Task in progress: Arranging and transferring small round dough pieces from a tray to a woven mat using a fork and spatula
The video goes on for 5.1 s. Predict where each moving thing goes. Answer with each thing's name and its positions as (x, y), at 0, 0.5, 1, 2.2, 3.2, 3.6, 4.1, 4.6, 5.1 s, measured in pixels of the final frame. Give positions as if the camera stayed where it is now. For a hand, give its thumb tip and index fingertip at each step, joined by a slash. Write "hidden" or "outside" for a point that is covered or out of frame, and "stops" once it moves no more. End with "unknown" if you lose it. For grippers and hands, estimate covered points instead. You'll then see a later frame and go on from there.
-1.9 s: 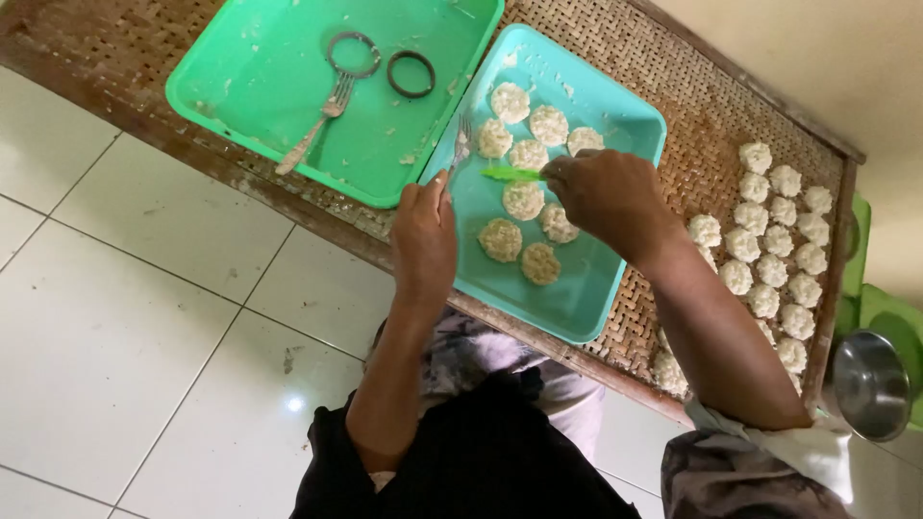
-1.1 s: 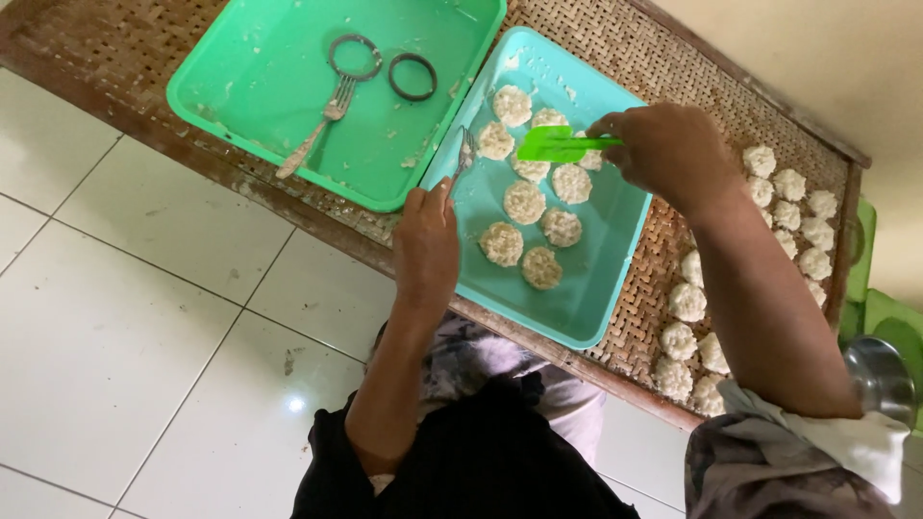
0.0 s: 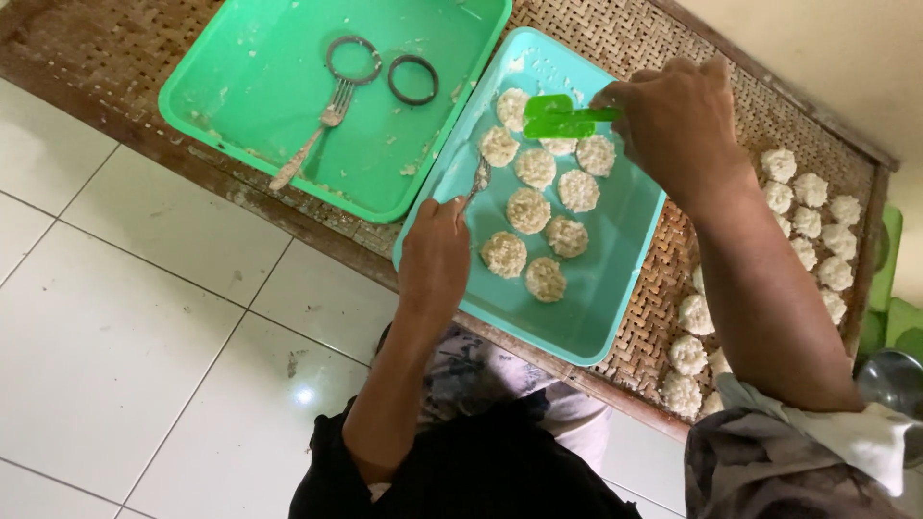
metal fork: (475, 189) (470, 185) (458, 186) (429, 215) (476, 217) (716, 223) (731, 236) stops
green plastic spatula: (568, 117) (520, 113) (561, 126) (509, 160) (598, 212) (785, 237) (751, 249) stops
round white dough piece: (498, 147) (498, 147) (498, 147) (464, 167) (532, 199) (756, 197) (732, 217) (741, 222) (733, 224)
left hand: (461, 223)/(459, 205) (457, 222)/(457, 203) (449, 222)/(447, 202) (415, 259)/(417, 232) (450, 260)/(457, 234) (679, 239)/(700, 225) (714, 244)/(720, 238) (700, 240)/(708, 233) (716, 235)/(711, 237)
right hand: (622, 111)/(607, 90) (576, 92)/(547, 89) (600, 114)/(597, 105) (555, 145)/(521, 139) (611, 235)/(595, 208) (803, 265)/(800, 245) (754, 272)/(748, 258) (766, 276)/(755, 263) (765, 276)/(762, 277)

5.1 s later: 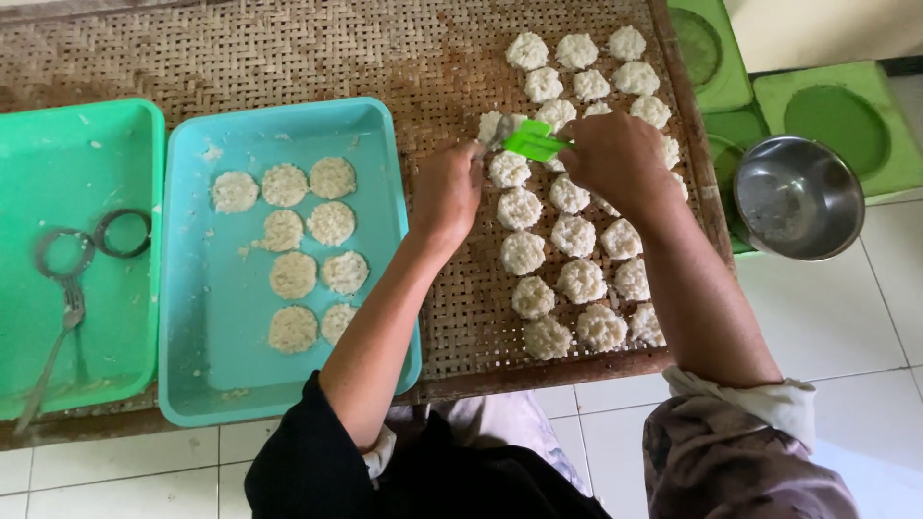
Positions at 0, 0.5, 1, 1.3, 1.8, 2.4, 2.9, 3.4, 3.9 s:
metal fork: (492, 141) (491, 146) (456, 170) (449, 174) (440, 183) (435, 211) (437, 227) stops
green plastic spatula: (539, 141) (562, 130) (529, 132) (524, 131) (517, 144) (534, 145) (526, 126) (516, 114) (510, 115)
round white dough piece: (498, 128) (500, 130) (495, 138) (489, 139) (485, 144) (490, 143) stops
left hand: (478, 159)/(484, 159) (469, 169)/(482, 153) (436, 194)/(451, 189) (431, 200)/(441, 185) (421, 209)/(427, 187) (424, 242)/(423, 222) (429, 256)/(428, 234) stops
right hand: (563, 156)/(572, 151) (590, 142)/(589, 129) (564, 141)/(550, 138) (561, 135)/(547, 127) (561, 146)/(546, 137) (576, 139)/(565, 137) (574, 131)/(562, 123) (554, 103)/(541, 106) (553, 93)/(535, 100)

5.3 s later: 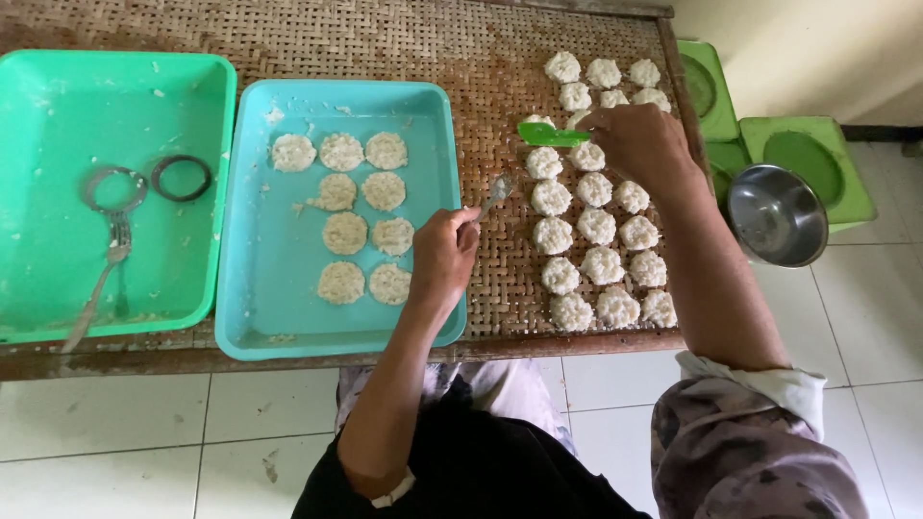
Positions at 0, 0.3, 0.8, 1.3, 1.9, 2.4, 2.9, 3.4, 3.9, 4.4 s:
green plastic spatula: (555, 136) (572, 125) (562, 129) (573, 113) (577, 127) (557, 126) (559, 120) (577, 118) (595, 105) (584, 125)
right hand: (598, 140)/(588, 138) (619, 131)/(604, 124) (607, 134)/(591, 130) (617, 128)/(601, 117) (619, 137)/(608, 130) (598, 137)/(586, 129) (601, 120)/(586, 120) (623, 128)/(611, 120) (659, 104)/(627, 92) (648, 80)/(636, 88)

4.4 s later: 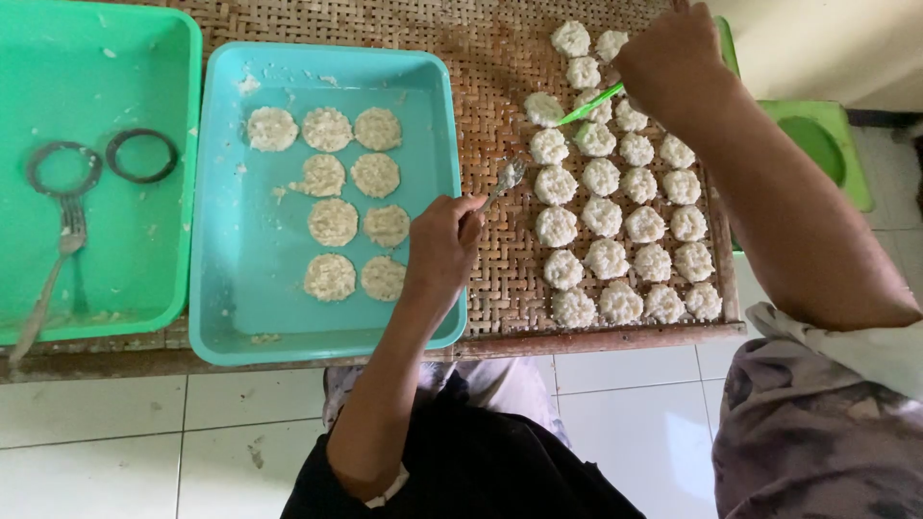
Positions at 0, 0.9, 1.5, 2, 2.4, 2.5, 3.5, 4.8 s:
green plastic spatula: (591, 104) (570, 107) (592, 83) (560, 76) (562, 91) (567, 76) (597, 95) (568, 92)
right hand: (664, 57)/(650, 65) (640, 61)/(641, 82) (654, 67)/(643, 67) (616, 48)/(635, 78) (623, 64)/(603, 57) (626, 56)/(627, 67) (651, 81)/(647, 98) (621, 95)/(606, 94)

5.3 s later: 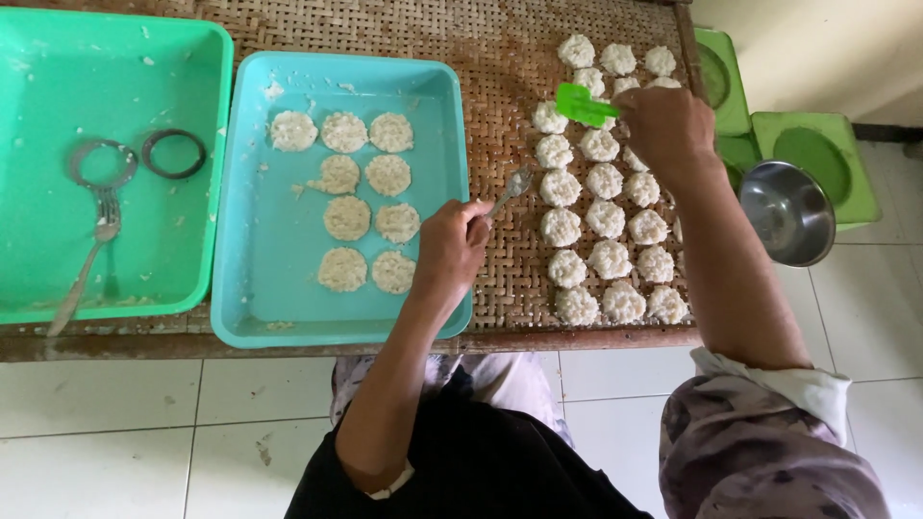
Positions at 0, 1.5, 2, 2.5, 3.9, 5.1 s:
metal fork: (505, 198) (199, 236) (153, 247) (154, 248) (175, 247) (173, 251)
green plastic spatula: (586, 105) (300, 156) (286, 169) (287, 104) (272, 64) (244, 84)
left hand: (487, 229)/(489, 207) (207, 276)/(201, 252) (164, 289)/(155, 262) (167, 290)/(155, 265) (180, 294)/(179, 267) (179, 301)/(177, 271)
right hand: (627, 104)/(624, 116) (336, 146)/(323, 133) (321, 169)/(315, 158) (336, 107)/(317, 93) (314, 48)/(289, 47) (284, 52)/(263, 61)

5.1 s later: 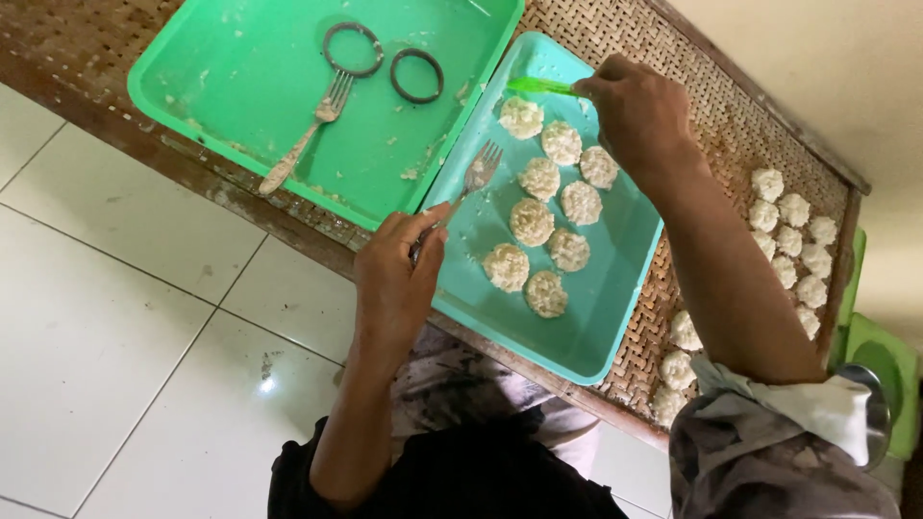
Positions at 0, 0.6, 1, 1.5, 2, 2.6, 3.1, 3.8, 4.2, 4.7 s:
metal fork: (463, 195) (458, 192) (460, 193) (460, 193) (467, 176) (498, 144) (498, 142) (567, 135) (775, 163) (732, 188)
green plastic spatula: (545, 87) (536, 82) (525, 103) (571, 89) (599, 90) (600, 100) (563, 109) (614, 135) (807, 194) (742, 226)
round white dough piece: (521, 117) (521, 117) (521, 117) (521, 117) (521, 117) (521, 117) (515, 110) (571, 112) (794, 155) (723, 197)
left hand: (440, 238)/(447, 210) (436, 233)/(443, 208) (435, 237)/(441, 211) (437, 236)/(442, 210) (443, 215)/(450, 191) (482, 175)/(482, 152) (479, 183)/(482, 162) (537, 170)/(545, 146) (740, 174)/(759, 165) (715, 194)/(719, 190)
right hand: (602, 88)/(577, 81) (599, 64)/(574, 68) (572, 90)/(556, 88) (633, 73)/(610, 78) (654, 75)/(650, 83) (649, 78)/(637, 78) (609, 98)/(592, 96) (657, 149)/(640, 136) (824, 233)/(828, 203) (747, 254)/(745, 240)

